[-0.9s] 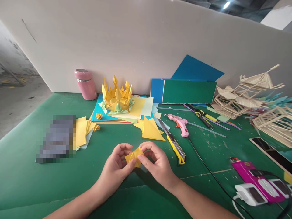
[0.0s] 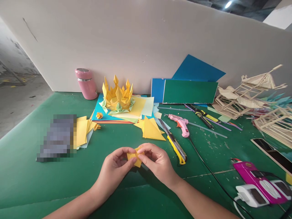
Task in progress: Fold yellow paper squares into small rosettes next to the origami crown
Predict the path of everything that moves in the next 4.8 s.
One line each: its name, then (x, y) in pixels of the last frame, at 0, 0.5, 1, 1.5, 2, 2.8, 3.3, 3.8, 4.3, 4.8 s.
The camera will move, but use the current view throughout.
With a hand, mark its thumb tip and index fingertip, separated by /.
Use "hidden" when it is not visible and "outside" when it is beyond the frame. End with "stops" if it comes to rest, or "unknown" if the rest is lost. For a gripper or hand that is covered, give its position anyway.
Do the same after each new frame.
left hand: (139, 158)/(135, 154) (137, 155)/(131, 153) (137, 154)/(128, 152) (136, 155)/(126, 149) (135, 155)/(125, 146) (135, 155)/(124, 146) (137, 158)/(127, 145) (138, 161)/(129, 147) stops
right hand: (139, 155)/(138, 157) (138, 155)/(136, 161) (138, 154)/(138, 154) (139, 153)/(139, 156) (138, 154)/(139, 157) (136, 158)/(138, 161) (137, 158)/(142, 162) (137, 156)/(141, 162) (138, 156)/(139, 163) (139, 158)/(135, 163)

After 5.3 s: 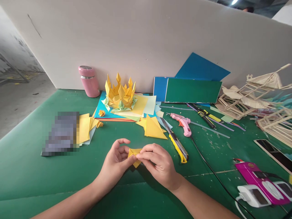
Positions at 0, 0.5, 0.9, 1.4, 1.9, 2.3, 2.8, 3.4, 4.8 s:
yellow origami paper piece: (135, 156) (136, 154) (137, 153) (139, 153) (140, 153) (139, 155) (140, 157) (138, 151) (138, 150)
left hand: (139, 152)/(129, 144) (137, 150)/(128, 143) (137, 155)/(128, 146) (139, 154)/(129, 145) (138, 154)/(129, 147) (137, 154)/(130, 149) (139, 154)/(129, 148) (143, 154)/(143, 156) (142, 153)/(145, 155)
right hand: (142, 156)/(134, 158) (143, 155)/(136, 158) (139, 154)/(144, 145) (142, 154)/(145, 149) (143, 155)/(147, 150) (142, 156)/(145, 151) (143, 156)/(148, 149) (141, 156)/(135, 160) (141, 154)/(147, 158)

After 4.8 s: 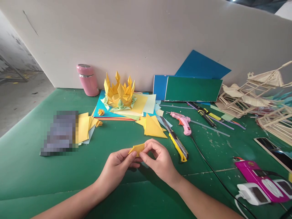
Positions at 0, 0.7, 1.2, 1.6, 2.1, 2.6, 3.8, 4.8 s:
yellow origami paper piece: (137, 150) (137, 150) (138, 150) (140, 153) (139, 156) (137, 158) (137, 160) (138, 160)
left hand: (141, 152)/(145, 154) (141, 155)/(141, 156) (142, 154)/(133, 146) (142, 153)/(136, 155) (144, 157)/(133, 160) (142, 154)/(133, 159) (142, 153)/(135, 160) (144, 156)/(137, 160)
right hand: (141, 153)/(146, 158) (139, 153)/(143, 151) (139, 155)/(144, 157) (140, 159)/(142, 149) (141, 153)/(144, 154) (141, 155)/(139, 159) (140, 158)/(143, 159) (141, 153)/(140, 158)

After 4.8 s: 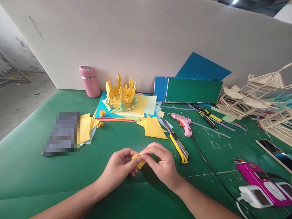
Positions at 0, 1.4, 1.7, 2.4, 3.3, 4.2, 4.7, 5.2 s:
left hand: (145, 156)/(138, 161) (141, 155)/(140, 158) (142, 155)/(142, 157) (143, 156)/(140, 158) (140, 159)/(137, 162) (142, 155)/(137, 158) (144, 160)/(140, 161) (145, 166)/(139, 166)
right hand: (142, 154)/(141, 158) (140, 157)/(140, 159) (141, 157)/(142, 159) (143, 156)/(146, 158) (144, 159)/(147, 157) (141, 162)/(143, 156) (141, 162)/(145, 156) (139, 169)/(148, 161)

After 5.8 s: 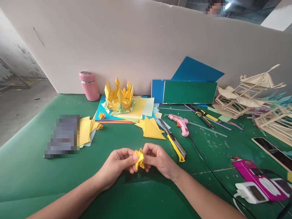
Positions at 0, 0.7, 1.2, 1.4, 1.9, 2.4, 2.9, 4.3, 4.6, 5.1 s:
yellow origami paper piece: (139, 159) (140, 158) (139, 158) (140, 158) (139, 158) (135, 153) (135, 154) (134, 154) (137, 155) (139, 156)
left hand: (142, 155)/(138, 163) (140, 155)/(141, 155) (141, 156)/(139, 156) (141, 156)/(136, 158) (135, 158)/(137, 160) (133, 153)/(132, 153) (135, 153)/(132, 155) (129, 154)/(131, 155) (129, 156)/(134, 160) (133, 159)/(140, 159)
right hand: (139, 161)/(145, 158) (138, 160)/(143, 155) (137, 162)/(144, 157) (138, 160)/(141, 157) (138, 157)/(142, 157) (137, 157)/(140, 155) (139, 153)/(139, 156) (140, 150)/(139, 157) (139, 152)/(140, 157) (138, 154)/(145, 156)

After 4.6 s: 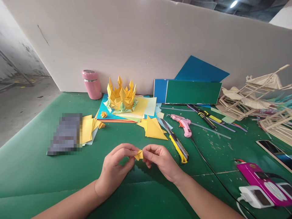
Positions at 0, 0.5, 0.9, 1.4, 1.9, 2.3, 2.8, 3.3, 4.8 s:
yellow origami paper piece: (139, 155) (142, 156) (141, 155) (139, 161) (140, 154) (139, 154) (138, 161) (141, 154) (141, 154)
left hand: (131, 156)/(136, 160) (135, 159)/(142, 158) (140, 153)/(139, 154) (142, 155)/(139, 158) (141, 159)/(142, 149) (141, 158)/(141, 150) (141, 155)/(136, 160) (142, 159)/(142, 155) (143, 158)/(145, 155)
right hand: (141, 151)/(142, 157) (141, 153)/(148, 156) (142, 156)/(149, 159) (143, 160)/(145, 171) (142, 156)/(144, 157) (143, 157)/(143, 159) (139, 164)/(141, 166) (143, 156)/(145, 157) (146, 155)/(145, 159)

